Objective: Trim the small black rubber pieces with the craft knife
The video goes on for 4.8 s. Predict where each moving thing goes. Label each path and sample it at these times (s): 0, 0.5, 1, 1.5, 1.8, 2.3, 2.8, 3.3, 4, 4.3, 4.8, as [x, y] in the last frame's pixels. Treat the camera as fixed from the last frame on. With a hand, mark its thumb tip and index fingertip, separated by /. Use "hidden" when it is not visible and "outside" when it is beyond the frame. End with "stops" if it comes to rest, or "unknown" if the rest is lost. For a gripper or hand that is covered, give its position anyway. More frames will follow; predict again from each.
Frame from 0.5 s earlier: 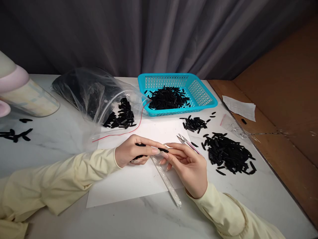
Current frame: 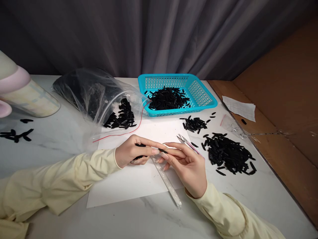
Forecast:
white craft knife: [165, 179] [165, 179] [165, 179] [165, 179] [165, 179] [165, 179] [165, 179] [165, 179] [165, 179] [180, 170] [210, 153]
handful of black rubber pieces: [139, 156] [139, 156] [143, 151] [142, 152] [142, 151] [144, 157] [144, 157] [144, 165] [146, 165] [144, 163] [143, 164]
small black rubber piece: [163, 151] [163, 152] [175, 98] hidden hidden hidden hidden hidden hidden hidden hidden
small black rubber piece: hidden hidden hidden hidden hidden [164, 157] [163, 159] [161, 161] [161, 155] [158, 151] [156, 149]
left hand: [158, 152]/[167, 148] [158, 152]/[167, 148] [161, 159]/[168, 157] [154, 162]/[141, 165] [154, 162]/[142, 163] [164, 172]/[161, 170] [164, 168]/[154, 172] [164, 154]/[153, 172] [161, 151]/[150, 166] [156, 147]/[147, 164] [151, 146]/[145, 162]
right hand: [164, 155]/[165, 146] [164, 155]/[165, 146] [183, 105]/[173, 101] [148, 151]/[142, 158] [147, 150]/[143, 155] [169, 159]/[169, 155] [166, 162]/[166, 159] [167, 162]/[166, 158] [166, 166]/[166, 159] [161, 174]/[153, 157] [205, 139]/[209, 144]

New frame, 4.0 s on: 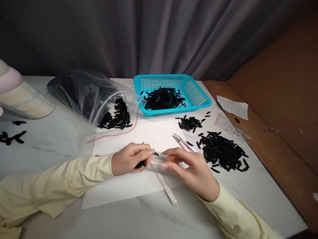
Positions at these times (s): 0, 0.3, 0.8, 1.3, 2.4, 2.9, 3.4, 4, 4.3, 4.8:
white craft knife: [160, 176] [175, 167] [203, 151] [197, 140] [215, 183] [215, 185] [210, 187] [172, 194] [172, 196] [190, 176]
small black rubber piece: [156, 154] [153, 150] [151, 148] [151, 151] [153, 154] [153, 153] [153, 153] [153, 151] stops
left hand: [155, 150]/[145, 165] [150, 146]/[142, 163] [146, 145]/[140, 161] [148, 149]/[142, 165] [148, 153]/[143, 168] [149, 153]/[144, 167] [149, 152]/[144, 167] [151, 150]/[146, 165] [151, 147]/[145, 163] [154, 146]/[143, 159]
right hand: [161, 164]/[161, 158] [156, 173]/[149, 156] [198, 137]/[202, 142] [173, 148]/[174, 156] [164, 161]/[170, 171] [164, 161]/[168, 171] [164, 160]/[166, 170] [163, 165]/[157, 172] [163, 162]/[158, 172] [172, 147]/[167, 145]

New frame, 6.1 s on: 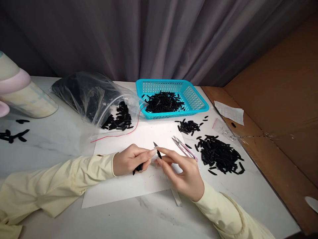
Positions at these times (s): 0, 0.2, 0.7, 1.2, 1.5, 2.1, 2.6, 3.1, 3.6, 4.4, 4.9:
handful of black rubber pieces: [138, 168] [137, 167] [138, 168] [137, 170] [137, 171] [136, 171] [137, 170] [137, 169] [137, 169] [138, 169] [134, 156]
small black rubber piece: [159, 155] [160, 153] [156, 158] [155, 160] [154, 160] [155, 160] [154, 160] [154, 160] [155, 159] [156, 159] hidden
left hand: [156, 150]/[141, 170] [155, 151]/[139, 169] [154, 150]/[141, 171] [153, 155]/[140, 172] [151, 156]/[139, 173] [152, 155]/[141, 173] [152, 155]/[139, 173] [152, 154]/[140, 172] [152, 154]/[142, 172] [153, 156]/[145, 170] [152, 136]/[145, 160]
right hand: [162, 161]/[156, 149] [162, 159]/[157, 149] [161, 164]/[153, 155] [160, 161]/[153, 160] [157, 160]/[155, 165] [160, 160]/[155, 163] [160, 160]/[155, 165] [160, 159]/[156, 166] [161, 159]/[156, 162] [159, 163]/[156, 161] [175, 99]/[175, 84]

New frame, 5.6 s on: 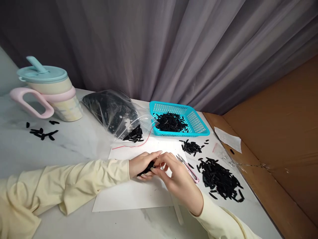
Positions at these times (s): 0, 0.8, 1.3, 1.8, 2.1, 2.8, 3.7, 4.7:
handful of black rubber pieces: [147, 169] [146, 167] [150, 170] [150, 178] stops
small black rubber piece: hidden [164, 190] [170, 179] [171, 179] [171, 179] [170, 180] [169, 179] [168, 175]
left hand: [164, 149]/[156, 168] [168, 160]/[152, 166] [170, 173]/[162, 179] [168, 176]/[164, 185] [167, 179]/[165, 182] [166, 180]/[165, 184] [165, 177]/[165, 182] [167, 169]/[163, 179]
right hand: [156, 166]/[156, 169] [165, 192]/[164, 191] [170, 181]/[172, 179] [170, 184]/[172, 177] [174, 182]/[174, 177] [174, 184]/[175, 179] [174, 181]/[173, 178] [171, 179]/[169, 177]

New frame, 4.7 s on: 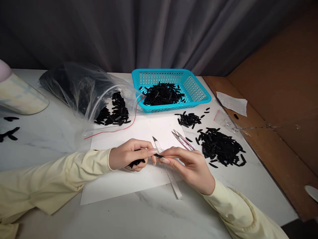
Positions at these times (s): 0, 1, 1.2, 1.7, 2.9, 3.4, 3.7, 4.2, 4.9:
handful of black rubber pieces: [137, 163] [136, 164] [136, 164] [136, 164] [137, 161] [134, 155] [134, 156] [132, 155] [132, 157]
small black rubber piece: [159, 156] [158, 158] [158, 158] [158, 158] [168, 133] hidden hidden hidden hidden
left hand: [157, 150]/[154, 162] [157, 151]/[151, 165] [157, 151]/[152, 165] [157, 151]/[152, 164] [156, 144]/[148, 164] [146, 124]/[147, 156] [145, 122]/[144, 154] [145, 122]/[142, 153] [156, 141]/[141, 156]
right hand: [164, 160]/[160, 159] [168, 163]/[159, 157] [170, 163]/[159, 157] [165, 162]/[161, 156] [173, 129]/[172, 143] [143, 149]/[138, 149] [144, 146]/[140, 150] [141, 146]/[135, 150] [162, 149]/[165, 151]

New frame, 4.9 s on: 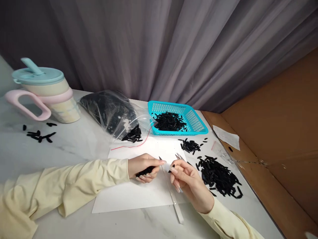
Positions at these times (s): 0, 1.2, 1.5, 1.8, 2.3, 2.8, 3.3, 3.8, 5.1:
handful of black rubber pieces: [145, 171] [149, 178] [150, 178] [150, 178] [148, 178] [147, 176] [147, 175] [147, 175] [148, 169]
small black rubber piece: [170, 171] [169, 181] [167, 185] [177, 178] [171, 175] [170, 176] [169, 174] [169, 172] [191, 130]
left hand: [167, 160]/[152, 172] [168, 177]/[165, 178] [169, 180]/[166, 179] [170, 176]/[165, 177] [170, 171]/[165, 179] [168, 171]/[166, 181] [169, 170]/[167, 178] [168, 169]/[169, 177] [163, 157]/[165, 170]
right hand: [171, 167]/[172, 170] [170, 185]/[172, 177] [167, 190]/[166, 168] [174, 179]/[180, 181] [171, 180]/[171, 178] [170, 179]/[169, 177] [174, 176]/[169, 176] [174, 176]/[170, 174] [191, 135]/[188, 131]

